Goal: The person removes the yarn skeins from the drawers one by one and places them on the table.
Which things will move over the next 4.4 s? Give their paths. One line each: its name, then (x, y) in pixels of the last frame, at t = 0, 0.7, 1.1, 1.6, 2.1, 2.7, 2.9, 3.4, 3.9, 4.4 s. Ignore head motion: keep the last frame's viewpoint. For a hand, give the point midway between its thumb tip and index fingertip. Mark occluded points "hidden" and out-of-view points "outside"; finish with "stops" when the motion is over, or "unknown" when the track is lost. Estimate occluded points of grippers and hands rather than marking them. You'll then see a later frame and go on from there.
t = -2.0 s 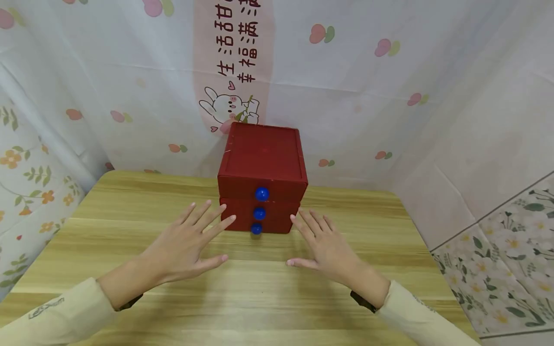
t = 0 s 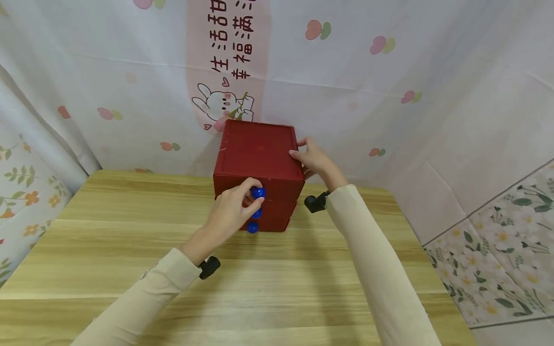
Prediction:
red drawer with blue knob: (258, 188) (258, 196) (258, 200) (257, 204) (257, 209) (257, 213) (258, 215) stops
orange yarn skein: hidden (237, 179) (240, 182) (244, 186) (245, 195) (246, 204) (246, 208) (247, 212) (250, 209) (250, 208)
white yarn skein: hidden (267, 182) (268, 188) (268, 197) (267, 208) (267, 222) (269, 225) (269, 230) stops
left hand: (265, 195) (265, 203) (265, 210) (264, 219) (263, 234) (263, 252) (265, 256) (266, 261) (249, 228) (248, 213)

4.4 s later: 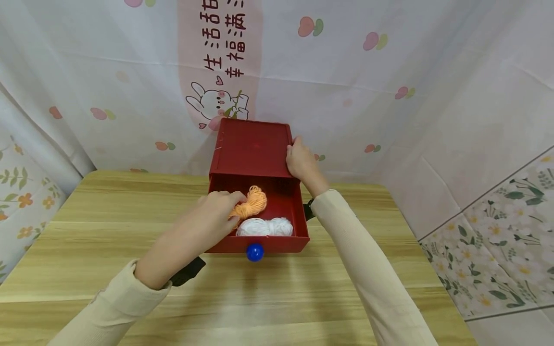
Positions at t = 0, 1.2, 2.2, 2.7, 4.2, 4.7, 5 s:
orange yarn skein: (246, 207) (243, 199) (176, 216) (179, 235) (183, 240) (184, 225) (184, 225)
left hand: (244, 212) (241, 205) (177, 218) (176, 237) (183, 225) (205, 200) (232, 204)

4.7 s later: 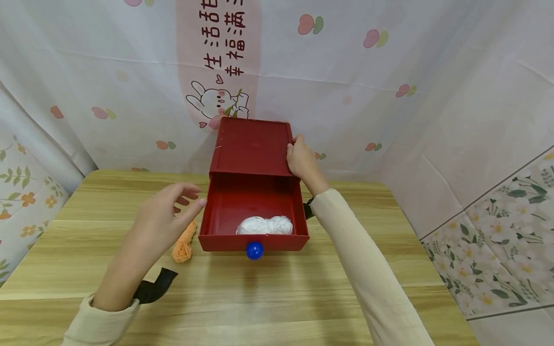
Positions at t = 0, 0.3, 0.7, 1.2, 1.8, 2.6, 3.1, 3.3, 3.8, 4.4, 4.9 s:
white yarn skein: (265, 226) (265, 226) (265, 226) (265, 226) (267, 227) (266, 217) (242, 199) (221, 197) (173, 208) (151, 226) (161, 238)
left hand: (204, 199) (232, 203) (256, 216) (263, 219) (261, 229) (258, 214) (232, 199) (212, 196) (162, 209) (143, 230) (153, 242)

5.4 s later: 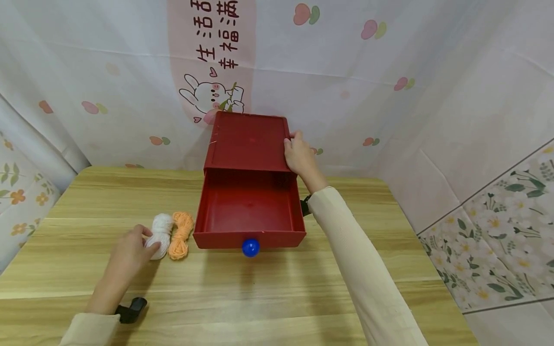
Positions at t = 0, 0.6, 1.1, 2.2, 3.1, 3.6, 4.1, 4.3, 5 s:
red drawer with blue knob: (250, 210) (250, 210) (250, 210) (250, 210) (249, 201) (249, 197) (249, 191) (249, 188) (250, 182)
left hand: (155, 242) (154, 238) (190, 244) (258, 254) (256, 229) (256, 216) (257, 200) (257, 195) (256, 187)

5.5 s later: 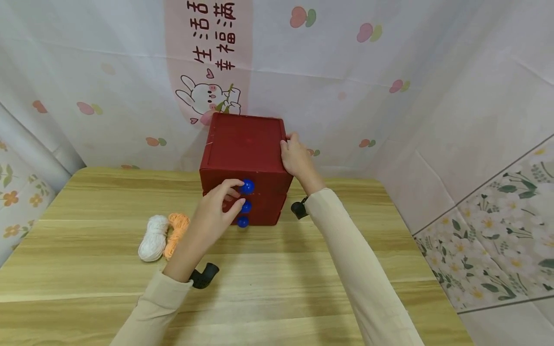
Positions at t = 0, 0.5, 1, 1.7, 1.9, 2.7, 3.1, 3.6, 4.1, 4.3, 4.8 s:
red drawer with blue knob: (246, 204) (246, 204) (245, 203) (244, 206) (244, 208) (243, 216) (242, 221) (241, 227) (241, 231) stops
teal green yarn skein: hidden hidden hidden hidden hidden (228, 203) (225, 208) (224, 215) (222, 226) stops
left hand: (247, 194) (248, 207) (251, 208) (251, 212) (251, 215) (249, 234) (248, 247) (248, 261) (247, 273) (247, 275) (232, 240)

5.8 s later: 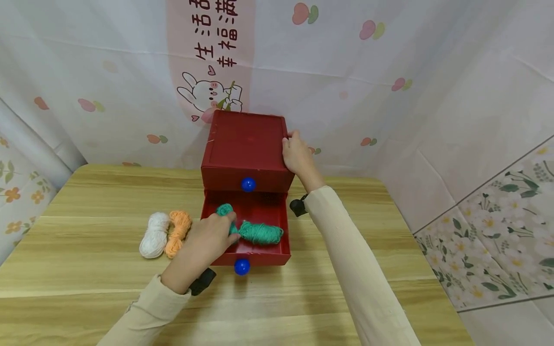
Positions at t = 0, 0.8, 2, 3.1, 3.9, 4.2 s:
teal green yarn skein: (228, 219) (228, 221) (138, 216) (132, 238) stops
left hand: (238, 235) (235, 227) (142, 221) (135, 239) (155, 221) (205, 220)

